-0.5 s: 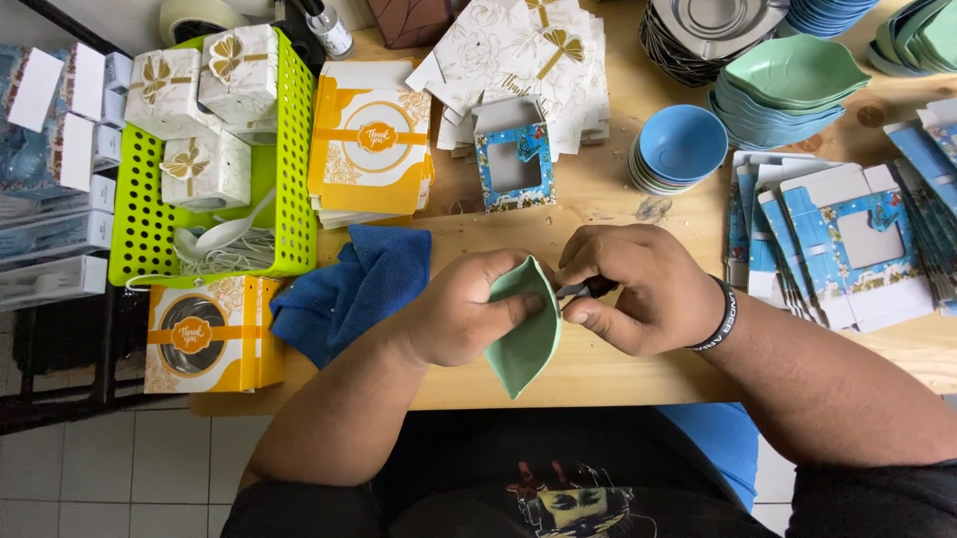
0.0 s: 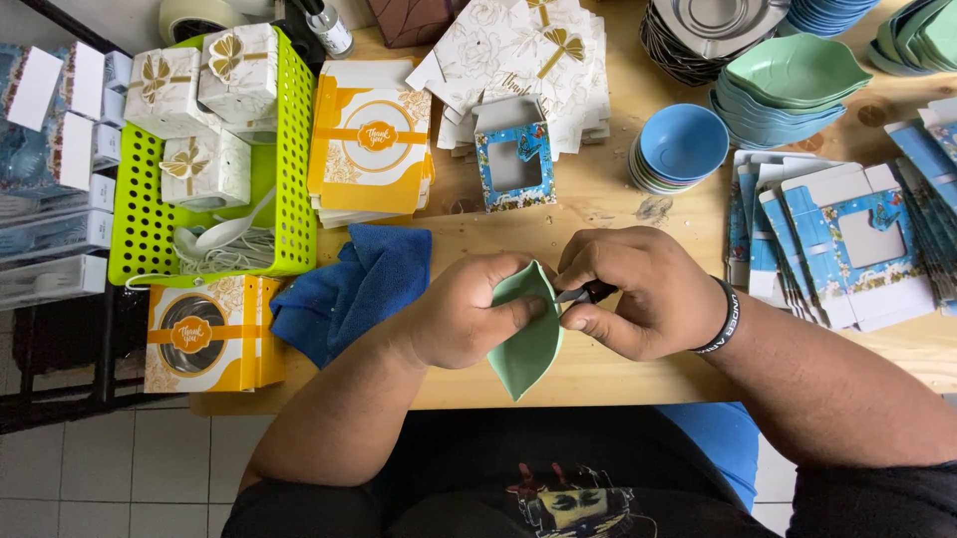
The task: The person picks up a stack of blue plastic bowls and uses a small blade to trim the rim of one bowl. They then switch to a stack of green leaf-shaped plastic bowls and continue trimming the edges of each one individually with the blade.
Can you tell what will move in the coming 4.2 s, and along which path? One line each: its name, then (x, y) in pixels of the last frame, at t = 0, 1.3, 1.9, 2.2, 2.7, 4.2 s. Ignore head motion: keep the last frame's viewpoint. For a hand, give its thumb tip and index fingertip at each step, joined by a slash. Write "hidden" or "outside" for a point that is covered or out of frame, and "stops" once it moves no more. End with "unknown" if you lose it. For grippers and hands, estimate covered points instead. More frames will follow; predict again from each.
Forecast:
green leaf-shaped plastic bowl: (525, 330) (527, 309) (517, 286) (518, 305) stops
small black-handled blade: (588, 293) (611, 319) (601, 317) (590, 281) (578, 296) (579, 293)
left hand: (545, 293)/(550, 293) (540, 266)/(554, 257) (518, 261)/(536, 234) (514, 273)/(543, 252) (528, 274)/(538, 266) (525, 269)/(541, 269)
right hand: (562, 317)/(568, 292) (567, 320)/(529, 285) (548, 304)/(551, 302) (586, 317)/(557, 265) (556, 315)/(553, 282) (545, 303)/(548, 285)

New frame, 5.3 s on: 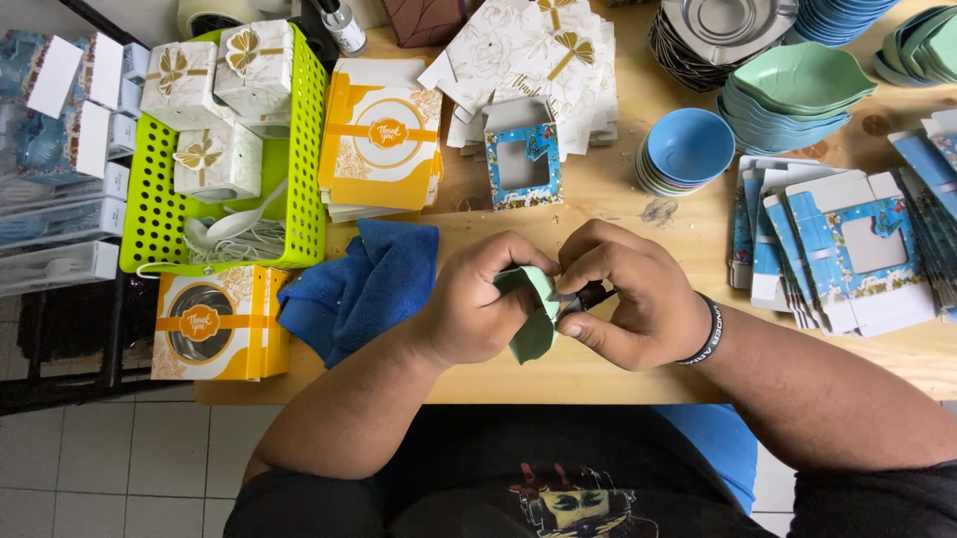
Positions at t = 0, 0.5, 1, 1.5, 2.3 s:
small black-handled blade: (586, 297) (587, 298) (587, 296) (588, 291) (601, 271)
right hand: (559, 322)/(562, 289) (558, 318)/(561, 291) (560, 311)/(560, 287) (562, 303)/(565, 284) (571, 276)/(579, 261)

